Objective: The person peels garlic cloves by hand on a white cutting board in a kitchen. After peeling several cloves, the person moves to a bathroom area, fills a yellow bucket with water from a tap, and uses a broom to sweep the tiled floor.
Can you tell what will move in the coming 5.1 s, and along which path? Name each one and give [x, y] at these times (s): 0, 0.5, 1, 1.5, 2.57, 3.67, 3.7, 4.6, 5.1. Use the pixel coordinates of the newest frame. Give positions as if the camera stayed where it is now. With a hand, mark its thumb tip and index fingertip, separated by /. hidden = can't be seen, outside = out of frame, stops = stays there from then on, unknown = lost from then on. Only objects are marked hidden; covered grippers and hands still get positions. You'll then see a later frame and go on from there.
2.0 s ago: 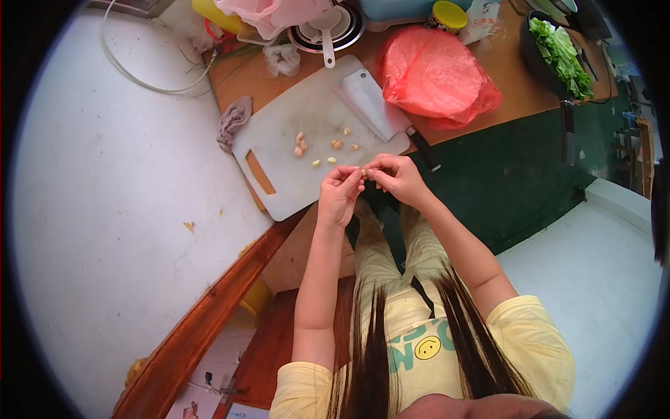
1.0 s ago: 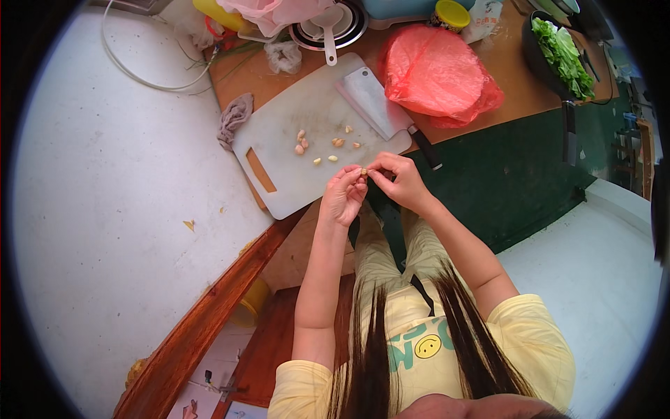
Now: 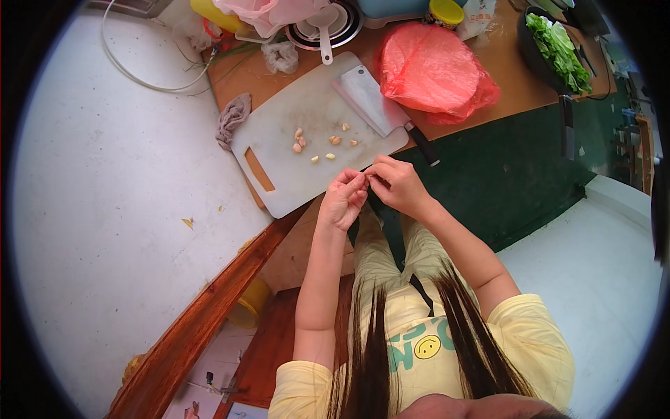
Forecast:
small garlic clove: [365, 175] [367, 175] [366, 171] [358, 174] [351, 178] [349, 171] stops
left hand: [359, 174]/[357, 174] [362, 176]/[362, 172] [360, 175]/[360, 170] [357, 178]/[356, 175] [345, 179]/[344, 174] [342, 171]/[341, 166] [342, 171]/[341, 166] [345, 176]/[344, 173] [342, 177]/[343, 171]
right hand: [372, 178]/[372, 175] [371, 178]/[375, 174] [372, 166]/[370, 171] [363, 176]/[360, 176] [355, 177]/[356, 176] [356, 166]/[357, 164] [355, 167]/[356, 166] [358, 168]/[358, 170] [350, 175]/[350, 178]

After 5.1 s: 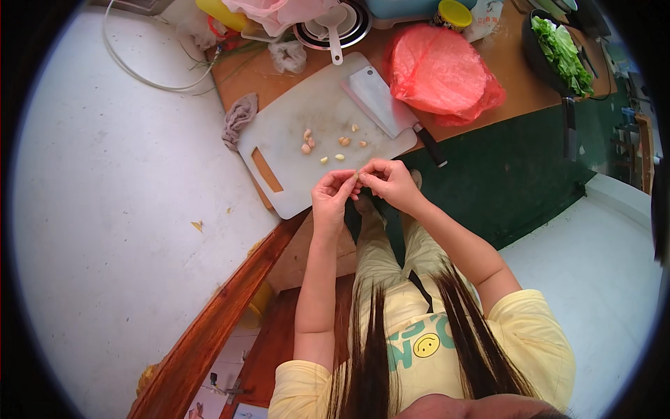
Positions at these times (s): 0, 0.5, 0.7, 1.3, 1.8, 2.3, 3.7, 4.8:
small garlic clove: [357, 175] [356, 177] [358, 172] hidden hidden hidden hidden [336, 146]
large tan garlic clove: [344, 141] [344, 141] [344, 141] hidden hidden hidden [353, 150] [358, 168]
left hand: [354, 178]/[354, 172] [356, 174]/[358, 166] [355, 174]/[358, 169] [351, 134]/[350, 126] [349, 131]/[348, 130] [361, 147]/[362, 145] [348, 151]/[347, 143] [353, 162]/[354, 159]
right hand: [362, 177]/[361, 179] [360, 174]/[359, 178] [362, 173]/[364, 175] [383, 167]/[385, 168] [381, 140]/[380, 140] [379, 144]/[377, 142] [366, 149]/[364, 150] [365, 168]/[366, 168]

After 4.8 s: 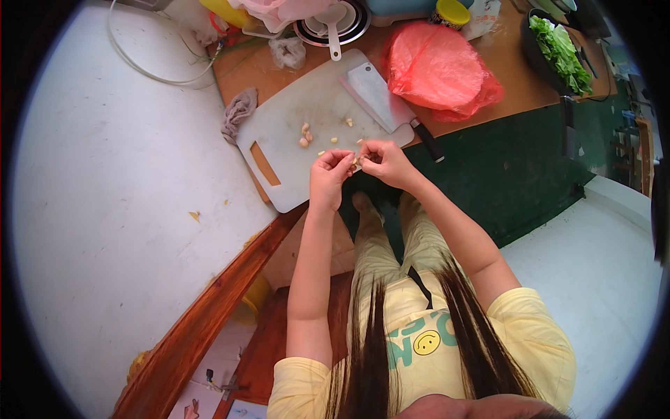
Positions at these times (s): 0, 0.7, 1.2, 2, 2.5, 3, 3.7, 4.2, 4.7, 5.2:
large tan garlic clove: [355, 161] [348, 179] [347, 185] [343, 188] [344, 190] [369, 160] [362, 143] [353, 147] [352, 158] [344, 164]
left hand: [350, 155]/[351, 153] [339, 177]/[339, 174] [340, 181]/[337, 179] [333, 183]/[334, 181] [341, 191]/[344, 186] [342, 143]/[343, 140] [345, 145]/[343, 136] [347, 149]/[343, 144] [346, 159]/[342, 158] [339, 169]/[341, 160]
right hand: [361, 162]/[362, 162] [362, 172]/[361, 172] [355, 185]/[352, 183] [347, 189]/[347, 188] [349, 193]/[352, 189] [373, 158]/[372, 162] [368, 137]/[369, 138] [357, 146]/[356, 146] [352, 155]/[354, 157] [345, 165]/[349, 167]

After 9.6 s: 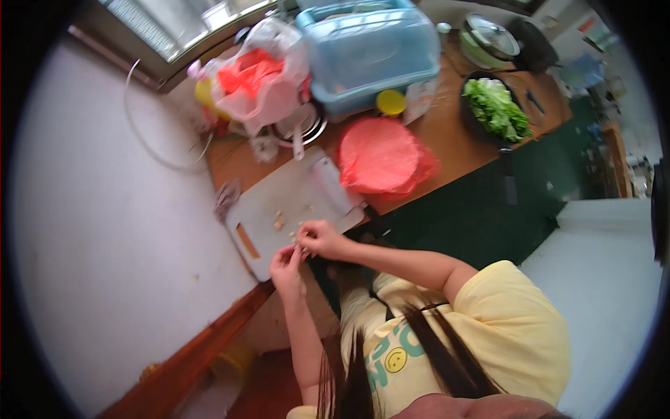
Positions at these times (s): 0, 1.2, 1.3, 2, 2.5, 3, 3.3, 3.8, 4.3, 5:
large tan garlic clove: [298, 244] [299, 221] hidden hidden hidden hidden hidden hidden hidden hidden
left hand: [297, 248]/[294, 245] [304, 217]/[302, 217] [305, 219]/[303, 217] [544, 199]/[542, 197] [496, 95]/[491, 89] [478, 83]/[474, 74] [476, 82]/[473, 73] [477, 78]/[473, 70] [478, 80]/[475, 71] [522, 125]/[519, 116]
right hand: [299, 239]/[300, 241] [352, 269]/[350, 271] [366, 270]/[363, 271] [502, 245]/[500, 244] [540, 227]/[539, 225] [542, 211]/[541, 210] [542, 213]/[540, 213] [543, 215]/[542, 213] [542, 212]/[542, 212] [543, 205]/[543, 204]

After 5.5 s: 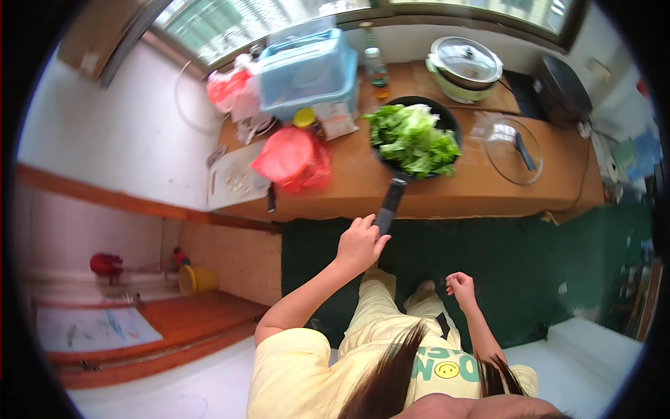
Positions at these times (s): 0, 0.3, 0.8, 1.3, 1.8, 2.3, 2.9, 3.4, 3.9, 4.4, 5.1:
pale pink garlic clove: hidden hidden [221, 175] [222, 170] [223, 164] [200, 181] [193, 188] [191, 189] [189, 191] [194, 193] [227, 177]
left hand: [386, 238]/[374, 238] [283, 262]/[279, 261] [230, 214]/[228, 212] [237, 178]/[236, 176] [234, 169]/[235, 169] [213, 188]/[214, 188] [207, 194]/[208, 194] [206, 197]/[209, 194] [201, 198]/[203, 196] [208, 201]/[208, 199] [237, 182]/[233, 183]
right hand: [451, 279]/[447, 280] [376, 280]/[375, 282] [264, 239]/[261, 247] [243, 218]/[245, 223] [242, 195]/[243, 199] [215, 187]/[216, 190] [208, 193]/[210, 196] [206, 196]/[209, 197] [207, 195]/[209, 197] [207, 196]/[209, 198] [234, 202]/[235, 202]

